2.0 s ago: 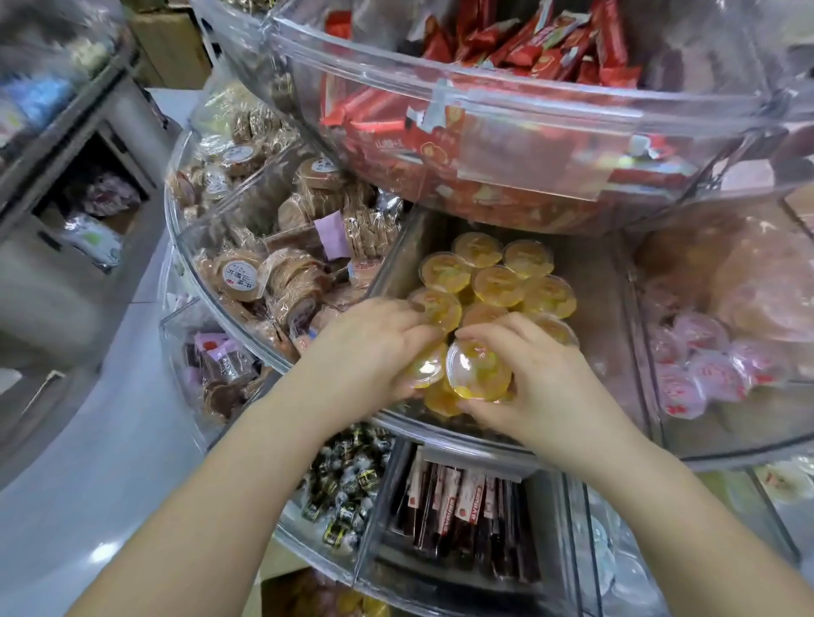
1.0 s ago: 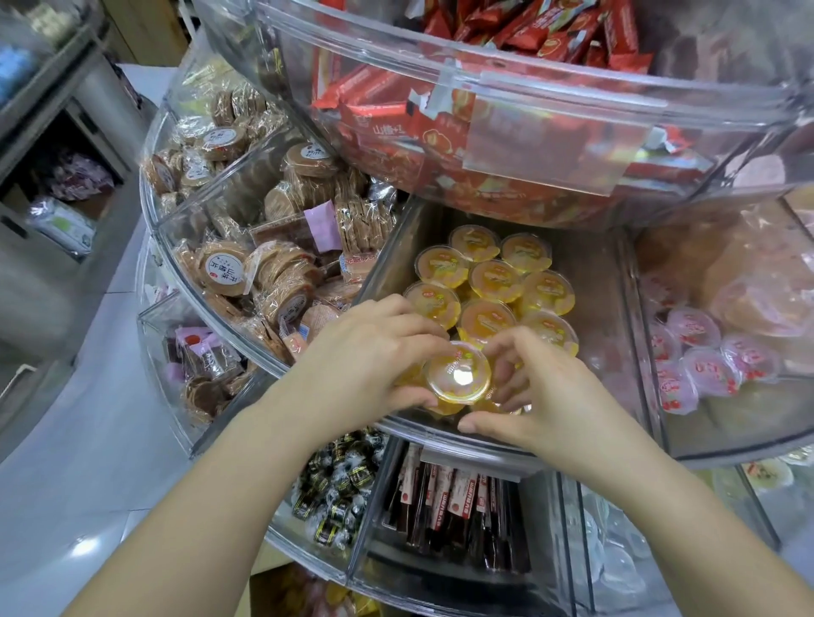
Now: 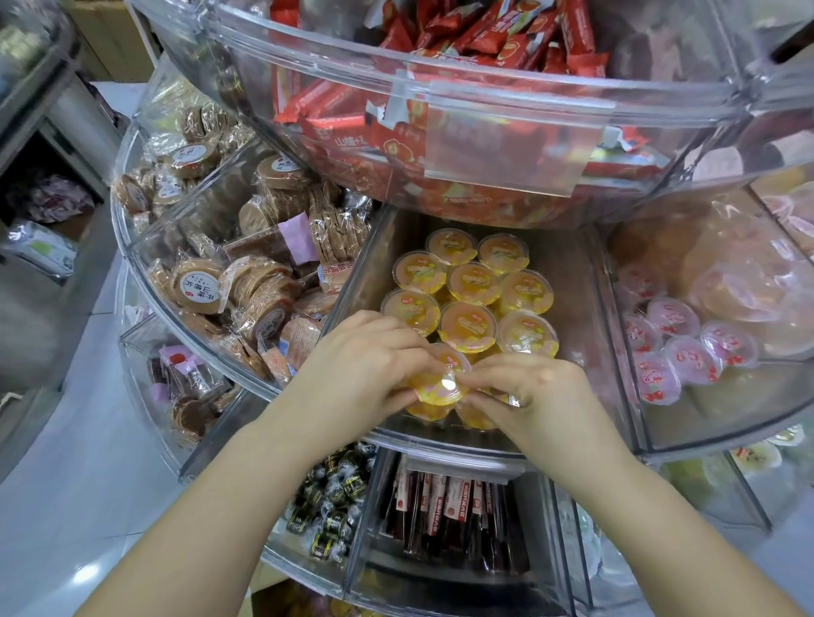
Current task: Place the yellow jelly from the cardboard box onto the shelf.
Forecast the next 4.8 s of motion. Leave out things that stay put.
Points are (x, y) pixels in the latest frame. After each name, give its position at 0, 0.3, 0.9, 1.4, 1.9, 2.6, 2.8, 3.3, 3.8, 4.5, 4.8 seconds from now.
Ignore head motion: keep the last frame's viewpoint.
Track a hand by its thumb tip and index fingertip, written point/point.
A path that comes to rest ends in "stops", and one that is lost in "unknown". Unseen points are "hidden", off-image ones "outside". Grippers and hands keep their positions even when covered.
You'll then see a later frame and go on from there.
yellow jelly cup: (384, 379) (382, 378) (388, 356) (392, 352) (376, 348) stops
yellow jelly cup: hidden hidden hidden hidden hidden outside outside outside outside (481, 395) (505, 386)
yellow jelly cup: hidden hidden hidden hidden hidden (359, 609) (359, 609) (340, 602) outside (618, 391) (583, 379)
left hand: (415, 407)/(438, 373) (394, 417)/(405, 364) (368, 381)/(381, 376) (360, 371)/(371, 368) (207, 494)/(207, 486) outside outside outside outside/(142, 600) (514, 439)/(521, 325) (524, 435)/(531, 344)
right hand: (461, 411)/(453, 385) (457, 419)/(453, 381) (444, 406)/(442, 371) (450, 403)/(447, 371) (286, 498)/(270, 484) (346, 605)/(354, 600) (355, 599)/(360, 584) outside/(337, 590) outside (571, 417)/(586, 337) (552, 407)/(562, 339)

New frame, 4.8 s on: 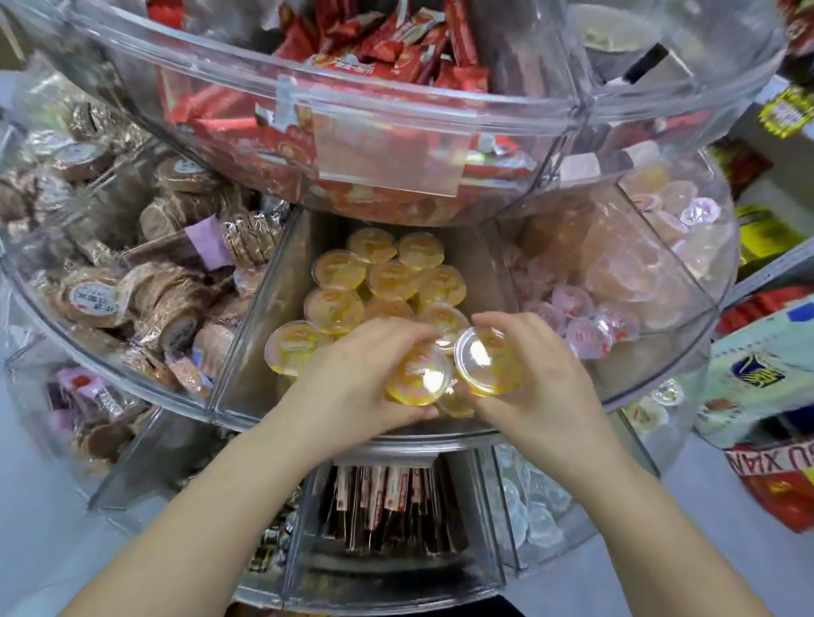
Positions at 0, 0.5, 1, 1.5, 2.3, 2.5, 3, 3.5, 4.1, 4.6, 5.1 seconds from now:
yellow jelly cup: (487, 361) (491, 359) (474, 378) (473, 373) (473, 366) (464, 378) stops
yellow jelly cup: hidden hidden hidden hidden hidden hidden hidden outside (307, 616) outside outside
left hand: (437, 418)/(441, 333) (385, 410)/(420, 341) (395, 415)/(413, 357) (387, 407)/(426, 351) (426, 405)/(426, 334) (349, 356)/(354, 323) outside outside (297, 611)/(297, 590) outside outside/(87, 613)
right hand: (462, 389)/(467, 326) (456, 385)/(471, 326) (458, 429)/(465, 348) (482, 421)/(456, 348) (479, 391)/(472, 363) (448, 368)/(441, 348) outside outside (322, 609)/(309, 590) outside outside

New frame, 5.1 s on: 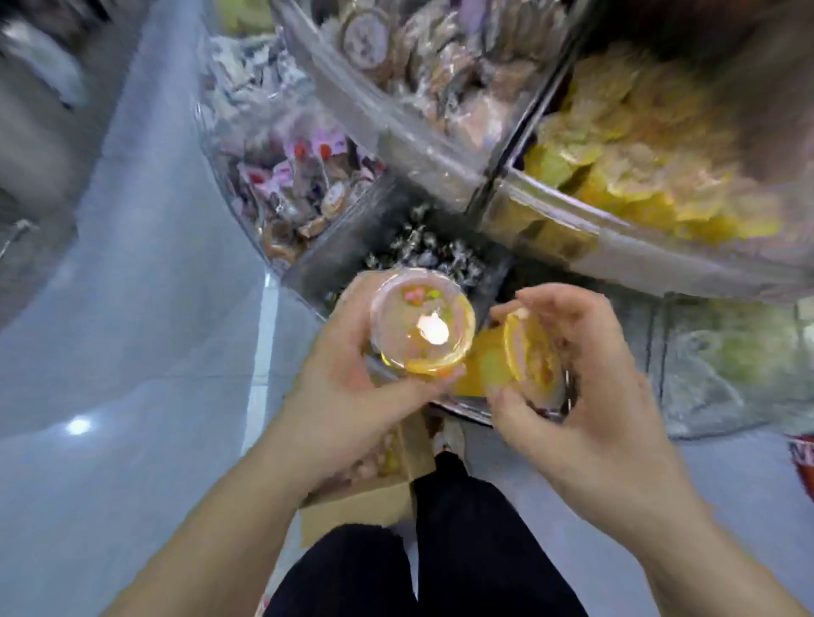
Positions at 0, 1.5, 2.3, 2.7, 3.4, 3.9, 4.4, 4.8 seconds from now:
yellow jelly cup: (422, 323) (666, 46) (654, 48) (656, 47) (662, 43) stops
yellow jelly cup: (513, 360) (738, 74) (731, 68) stops
left hand: (463, 369)/(448, 284) (669, 88)/outside (636, 94)/(652, 2) (637, 89)/(658, 11) (652, 93)/(665, 3) (495, 145)/(512, 102) (292, 476)/(298, 470) (336, 459)/(322, 446)
right hand: (490, 399)/(501, 305) (682, 125)/(718, 32) (684, 101)/(728, 7) (682, 120)/(733, 11) (677, 124)/(750, 5) (658, 144)/(670, 107) (351, 487)/(349, 483) (368, 451)/(374, 445)

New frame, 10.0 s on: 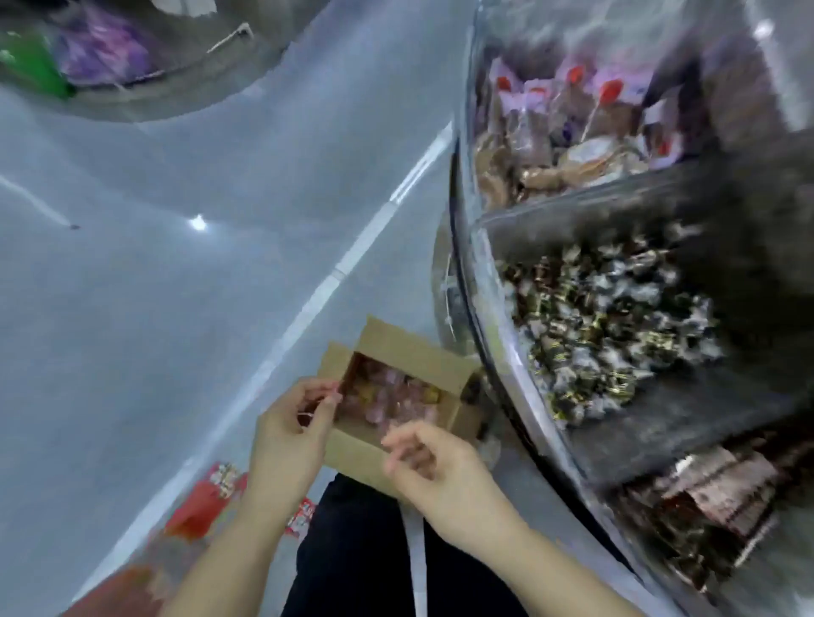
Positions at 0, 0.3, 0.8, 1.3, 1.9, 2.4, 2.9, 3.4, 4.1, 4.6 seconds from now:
yellow jelly cup: hidden (351, 383) (362, 391) (372, 399) (461, 361) hidden hidden hidden outside hidden
yellow jelly cup: (431, 396) (431, 396) (424, 392) (417, 401) (602, 528) hidden hidden hidden hidden hidden
left hand: (341, 395)/(346, 388) (342, 431)/(349, 420) (370, 393)/(366, 381) (383, 411)/(376, 395) (498, 414)/(489, 302) unknown
right hand: (382, 461)/(377, 451) (380, 420)/(381, 420) (416, 396)/(423, 406) (413, 407)/(420, 402) (528, 580)/(551, 443) unknown

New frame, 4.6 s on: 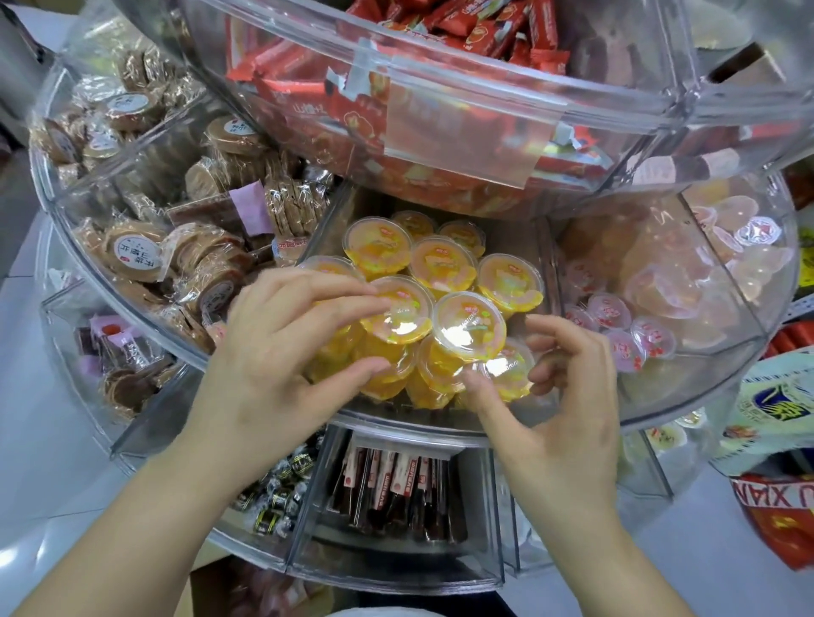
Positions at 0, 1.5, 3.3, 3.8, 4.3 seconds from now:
pink jelly cup: hidden hidden (364, 373) (406, 389) (674, 463)
left hand: (390, 357)/(384, 299) (292, 597)/(291, 578) (431, 411)/(357, 317) (468, 435)/(412, 344) (695, 534)/(655, 418)
right hand: (463, 375)/(518, 318) (307, 590)/(309, 562) (517, 383)/(540, 303) (504, 399)/(565, 303) (663, 565)/(696, 398)

